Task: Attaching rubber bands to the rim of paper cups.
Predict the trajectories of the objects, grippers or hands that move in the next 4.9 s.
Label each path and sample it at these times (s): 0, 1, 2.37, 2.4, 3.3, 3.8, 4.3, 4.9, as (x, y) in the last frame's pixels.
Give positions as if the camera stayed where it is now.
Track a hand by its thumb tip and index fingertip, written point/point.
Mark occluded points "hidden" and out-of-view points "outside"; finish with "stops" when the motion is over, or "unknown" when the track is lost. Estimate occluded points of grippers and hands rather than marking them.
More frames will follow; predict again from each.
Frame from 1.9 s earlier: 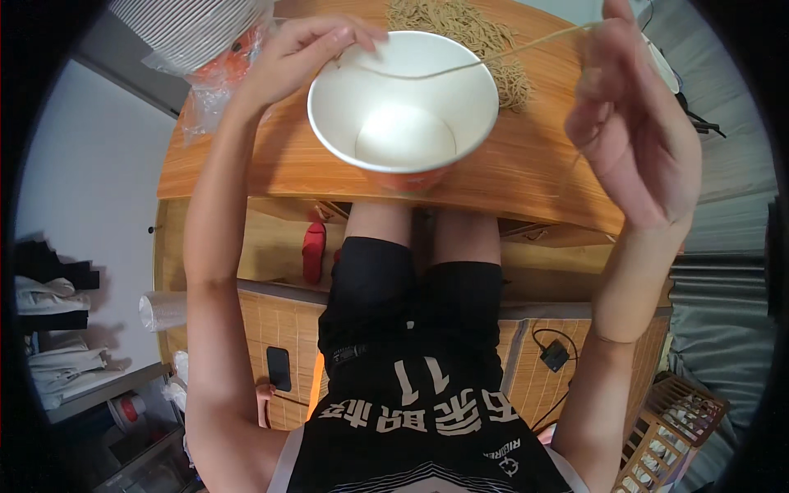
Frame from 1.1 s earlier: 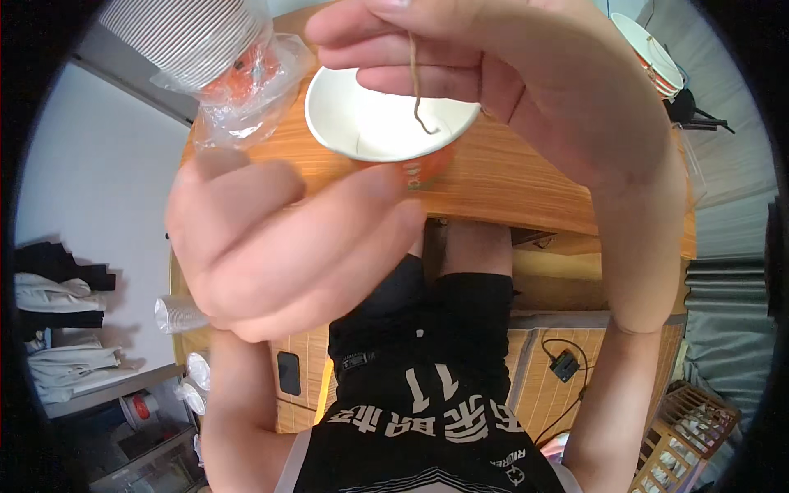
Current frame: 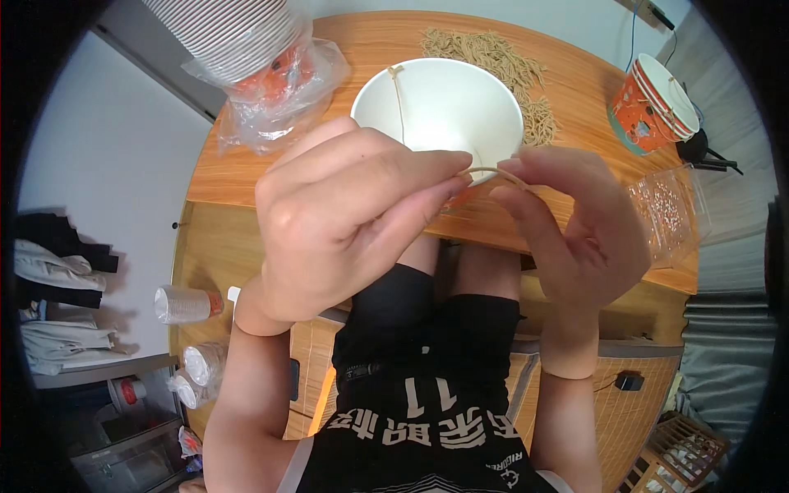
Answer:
orange paper bucket with white interior: (439, 121) (439, 121) (427, 138) (428, 142) (417, 153) (403, 151) (393, 168) (361, 181)
tan twine string: (419, 153) (421, 182) (359, 156) (357, 150) (369, 147) (365, 147) (371, 163) (363, 191)
left hand: (427, 182)/(444, 165) (439, 253)/(455, 239) (419, 223)/(417, 218) (417, 223)/(414, 220) (397, 213)/(391, 216) (392, 211)/(387, 211) (356, 205)/(361, 192) (371, 230)/(364, 220)
right hand: (501, 193)/(531, 150) (501, 217)/(516, 234) (488, 193)/(473, 180) (478, 203)/(464, 190) (454, 180)/(430, 166) (429, 187)/(415, 178) (431, 176)/(421, 170) (429, 204)/(420, 201)

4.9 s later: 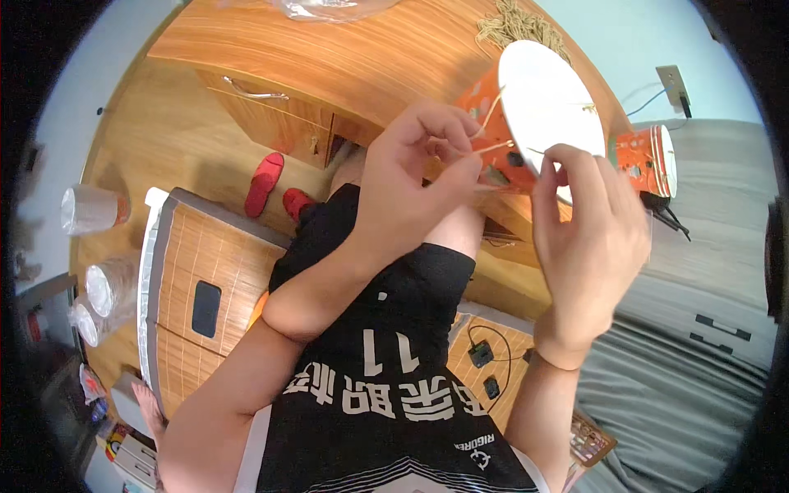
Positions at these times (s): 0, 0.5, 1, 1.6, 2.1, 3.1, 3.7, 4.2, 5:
orange paper bucket with white interior: (538, 118) (556, 123) (575, 121) (597, 120) (575, 134) (544, 114) (539, 101) (567, 115) (564, 92)
tan twine string: (488, 117) (504, 116) (502, 109) (566, 58) (553, 151) (510, 125) (493, 97) (533, 91) (548, 126)
left hand: (475, 161)/(466, 146) (476, 123)/(449, 114) (481, 50)/(489, 34) (531, 165)/(556, 136) (537, 154)/(544, 156) (512, 139)/(507, 129) (496, 102)/(500, 92) (520, 84)/(541, 63) (551, 133)/(562, 124)
right hand: (558, 169)/(562, 165) (559, 181)/(567, 175) (572, 183)/(582, 178) (578, 190)/(585, 164) (498, 198)/(504, 195) (487, 142)/(471, 118) (450, 102)/(441, 84) (498, 125)/(479, 109) (516, 132)/(522, 133)

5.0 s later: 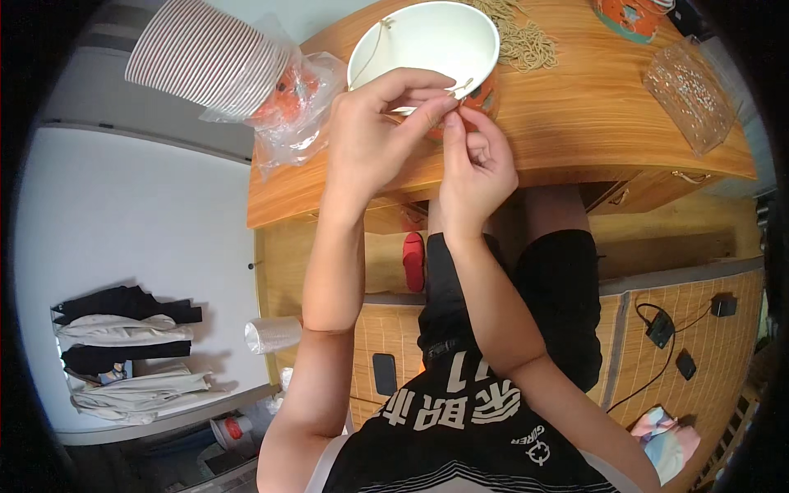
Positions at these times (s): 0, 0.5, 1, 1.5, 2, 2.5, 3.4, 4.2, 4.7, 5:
orange paper bucket with white interior: (428, 57) (419, 50) (415, 68) (423, 83) (424, 84) (422, 84) (422, 84) (435, 78) (430, 76) (438, 77)
tan twine string: (454, 90) (445, 78) (424, 113) (383, 131) (384, 134) (378, 128) (379, 126) (383, 108) (387, 104) (387, 103)
left hand: (442, 100)/(443, 83) (439, 81)/(436, 67) (415, 133)/(405, 117) (440, 150)/(436, 141) (448, 146)/(455, 134) (448, 147)/(452, 139) (449, 140)/(443, 134) (452, 143)/(440, 133) (447, 141)/(441, 132) (448, 139)/(446, 128)
right hand: (448, 119)/(461, 110) (448, 102)/(445, 99) (441, 146)/(433, 135) (449, 175)/(453, 159) (449, 174)/(456, 159) (469, 159)/(474, 138) (456, 149)/(457, 146) (453, 130)/(454, 118) (476, 125)/(478, 112) (473, 134)/(475, 129)

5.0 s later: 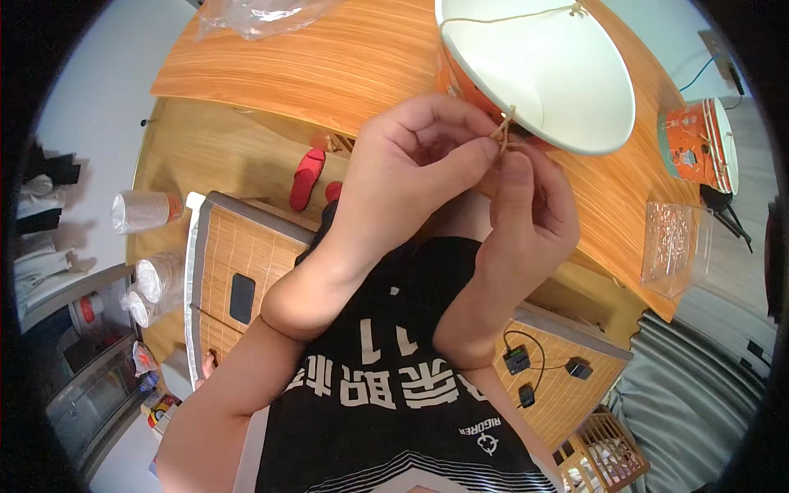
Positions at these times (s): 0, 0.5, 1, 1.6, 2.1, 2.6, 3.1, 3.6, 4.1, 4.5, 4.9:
orange paper bucket with white interior: (533, 71) (533, 72) (534, 72) (525, 70) (522, 70) (514, 67) (515, 74) (517, 64) stops
tan twine string: (441, 41) (444, 42) (445, 44) (444, 43) (441, 43) (441, 49) (462, 99) (430, 44) (428, 36) (433, 46) (435, 40)
left hand: (486, 146)/(490, 129) (496, 139)/(491, 122) (488, 139)/(485, 126) (475, 138)/(482, 124) (478, 136)/(486, 126) (480, 157)/(489, 145) (459, 173)/(494, 150) (477, 142)/(482, 125) (481, 130)/(487, 115) (479, 130)/(477, 108) (479, 133)/(479, 89)
right hand: (511, 157)/(512, 148) (500, 153)/(510, 148) (494, 146)/(511, 141) (506, 142)/(511, 132) (508, 140)/(507, 125) (545, 144)/(518, 140) (529, 143)/(516, 158) (510, 155)/(495, 133) (484, 139)/(506, 123) (503, 147)/(520, 133) (520, 153)/(536, 143)

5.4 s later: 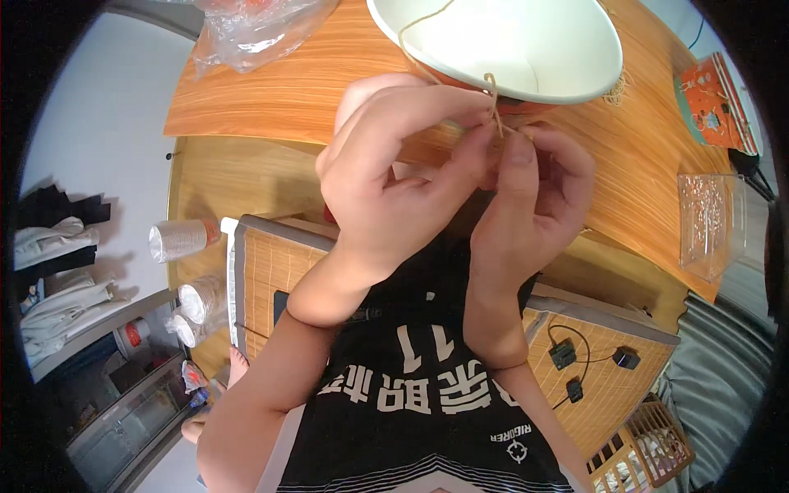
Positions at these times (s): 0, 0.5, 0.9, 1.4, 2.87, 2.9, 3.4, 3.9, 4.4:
orange paper bucket with white interior: (494, 47) (492, 47) (492, 48) (494, 52) (485, 31) (484, 30) (472, 25) (473, 30) (494, 37)
tan twine string: (407, 53) (404, 49) (408, 47) (413, 52) (424, 38) (424, 38) (428, 32) (443, 32) (452, 37)
left hand: (471, 126)/(467, 99) (480, 122)/(455, 83) (475, 128)/(431, 85) (476, 130)/(441, 88) (475, 117)/(467, 94) (474, 117)/(465, 94) (471, 114)/(470, 88) (471, 110)/(469, 86) (463, 102)/(467, 87)
right hand: (505, 140)/(525, 128) (510, 139)/(528, 124) (497, 137)/(540, 121) (466, 156)/(503, 187) (487, 105)/(493, 89) (487, 103)/(492, 86) (513, 94)/(510, 77) (565, 111)/(586, 95) (470, 130)/(480, 111)

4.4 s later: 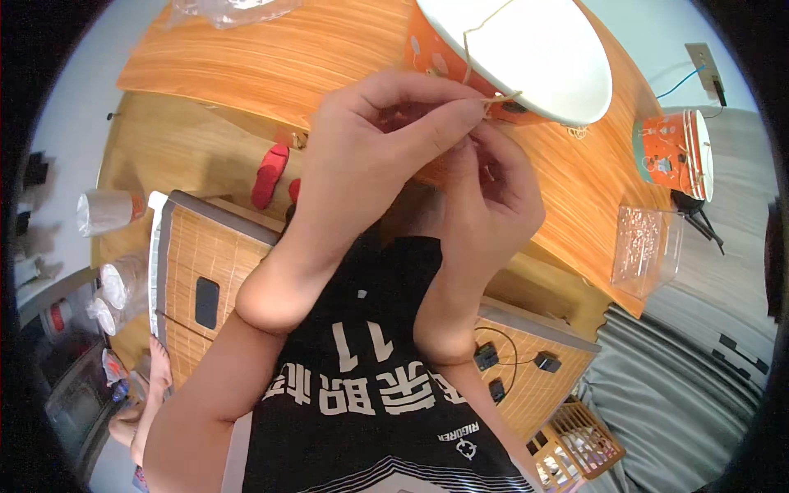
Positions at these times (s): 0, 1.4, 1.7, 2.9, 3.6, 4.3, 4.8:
orange paper bucket with white interior: (508, 59) (499, 39) (498, 42) (478, 42) (489, 45) stops
tan twine string: (467, 47) (473, 30) (474, 32) (464, 38) stops
left hand: (464, 111)/(467, 97) (474, 109)/(477, 91) (475, 106)/(477, 88) (489, 128)/(493, 102) (487, 120)/(485, 104) (478, 130)/(477, 102) (481, 116)/(482, 94)
right hand: (453, 138)/(466, 122) (508, 104)/(508, 83) (513, 110)/(513, 94) (513, 123)/(521, 104) (522, 120)/(525, 111) (520, 117)/(527, 114) (515, 113)/(521, 102)

